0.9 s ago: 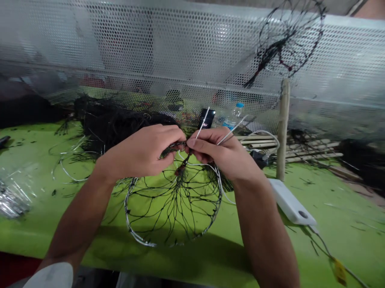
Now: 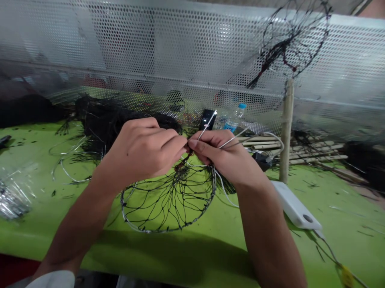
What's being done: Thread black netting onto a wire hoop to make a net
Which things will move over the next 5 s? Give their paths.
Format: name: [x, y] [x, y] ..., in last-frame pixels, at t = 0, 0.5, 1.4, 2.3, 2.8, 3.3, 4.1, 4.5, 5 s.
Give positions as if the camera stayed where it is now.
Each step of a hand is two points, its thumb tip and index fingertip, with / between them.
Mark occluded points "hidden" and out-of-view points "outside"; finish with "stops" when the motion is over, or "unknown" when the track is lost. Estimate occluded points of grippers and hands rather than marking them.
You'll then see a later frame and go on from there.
wire hoop with black netting: [169, 194] [170, 180] [170, 173] [166, 200] [166, 205] [164, 208] [165, 210] [160, 192] [172, 156]
green and black pliers: [4, 142] [4, 142] [4, 142] [4, 142] [4, 142] [151, 155] [213, 161] [217, 182] [189, 204]
left hand: [182, 146]/[175, 149] [183, 147]/[180, 151] [185, 156]/[181, 158] [136, 170]/[139, 163] [23, 134]/[20, 132] unknown
right hand: [186, 142]/[192, 157] [183, 147]/[181, 157] [191, 158]/[184, 166] [168, 161]/[173, 169] [172, 170]/[172, 169] [180, 165]/[182, 163] [199, 183]/[189, 158] [222, 223]/[188, 173] [188, 242]/[179, 194]

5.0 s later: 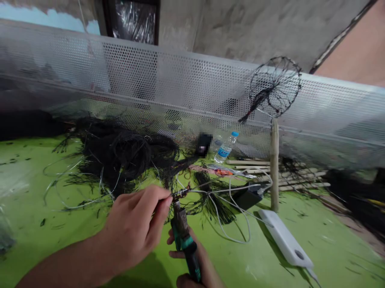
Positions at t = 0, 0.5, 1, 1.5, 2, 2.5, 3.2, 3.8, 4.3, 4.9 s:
wire hoop with black netting: [171, 202] [173, 201] [175, 207] [169, 217] [163, 198] [158, 195] [146, 187] [149, 187] [155, 188] [147, 183]
green and black pliers: [183, 234] [189, 231] [188, 227] [187, 226] [189, 232] [190, 232] [204, 250] [206, 250] [202, 241] [203, 240]
left hand: [166, 196]/[168, 200] [168, 200]/[170, 207] [171, 210]/[176, 214] [172, 211]/[176, 215] [168, 212]/[176, 213] [167, 213]/[171, 217] [159, 216]/[172, 216] [160, 217]/[173, 220] [168, 222]/[179, 214] [174, 216]/[175, 207]
right hand: [181, 284]/[174, 226] [179, 270]/[181, 223] [177, 260]/[181, 216] [175, 249]/[175, 223] outside/[173, 233] [178, 269]/[178, 223] outside/[189, 276] outside/[192, 254] outside/[185, 241] outside/[191, 246]

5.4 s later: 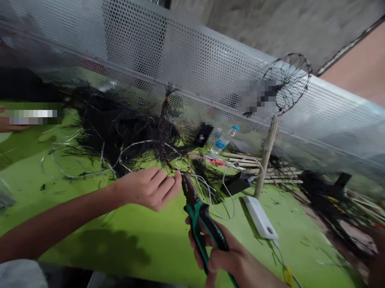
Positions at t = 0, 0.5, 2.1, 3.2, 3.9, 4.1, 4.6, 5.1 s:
wire hoop with black netting: [151, 157] [142, 161] [154, 169] [164, 162] [161, 185] [158, 173] [147, 142] [138, 141]
green and black pliers: [200, 218] [201, 230] [190, 214] [177, 200] [177, 187] [177, 183] [177, 175] [127, 193]
left hand: [176, 180]/[179, 173] [168, 194]/[171, 188] [171, 147]/[175, 142] [189, 193]/[192, 177] [193, 248]/[207, 220] [191, 211]/[198, 187] [181, 157]/[182, 151] [161, 125]/[159, 126]
right hand: [211, 266]/[188, 228] [223, 279]/[200, 255] [183, 252]/[175, 217] [164, 202]/[167, 181] unknown

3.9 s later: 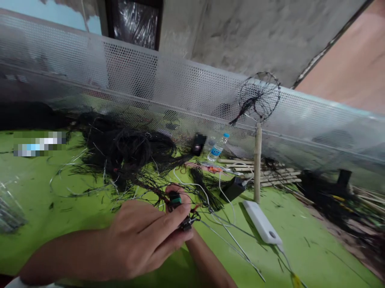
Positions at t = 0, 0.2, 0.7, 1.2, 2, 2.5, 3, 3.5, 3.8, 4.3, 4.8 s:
wire hoop with black netting: [153, 190] [150, 181] [142, 157] [137, 156] [149, 161] [183, 195] [182, 192] [175, 208] [172, 208] [177, 194] [169, 204]
green and black pliers: [173, 195] [173, 192] [173, 184] [130, 201] [57, 196] stops
left hand: [180, 239]/[190, 215] [177, 210]/[182, 190] [170, 167]/[171, 162] [155, 141]/[154, 141] [162, 148]/[163, 147] [184, 164]/[187, 162] [185, 165]/[187, 164] [189, 169]/[193, 162] [187, 166]/[189, 166] [181, 159]/[185, 160] [176, 172]/[179, 175]

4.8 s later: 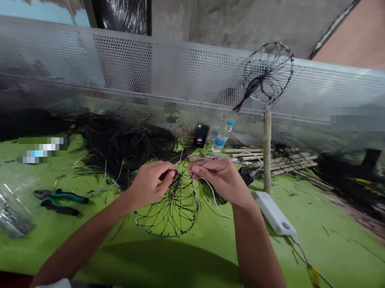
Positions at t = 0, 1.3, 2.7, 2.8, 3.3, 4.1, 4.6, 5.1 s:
wire hoop with black netting: [167, 204] [166, 212] [169, 185] [169, 184] [156, 205] [157, 217] [154, 213] [155, 167]
left hand: [174, 169]/[178, 171] [185, 169]/[182, 169] [183, 163]/[183, 165] [184, 164]/[182, 167] [185, 177]/[183, 184] [187, 182]/[184, 184] [190, 181]/[180, 183] [190, 176]/[186, 157]
right hand: [192, 167]/[194, 179] [194, 166]/[195, 173] [185, 162]/[188, 162] [187, 162]/[187, 166] [196, 162]/[185, 168] [190, 161]/[189, 177] [185, 167]/[181, 178] [208, 149]/[198, 164]

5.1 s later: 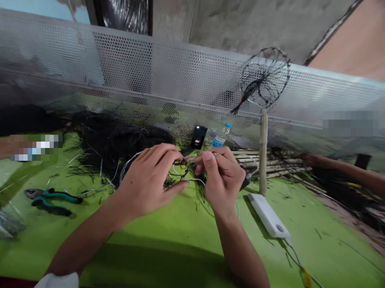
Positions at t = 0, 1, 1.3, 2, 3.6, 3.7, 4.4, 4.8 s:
wire hoop with black netting: [150, 168] [146, 163] [145, 173] [150, 190] [99, 172] [92, 174] [110, 187] [115, 188]
pale bamboo stick: hidden hidden hidden hidden hidden [238, 222] [222, 241] [215, 223]
left hand: [185, 178]/[182, 158] [170, 158]/[169, 159] [177, 172]/[176, 173] [174, 215]/[175, 209] [132, 184]/[143, 173] [129, 184]/[140, 173] [138, 194]/[142, 187] [148, 208]/[151, 193]
right hand: [204, 152]/[194, 166] [192, 171]/[202, 140] [305, 174]/[287, 175] [247, 164]/[237, 161] unknown

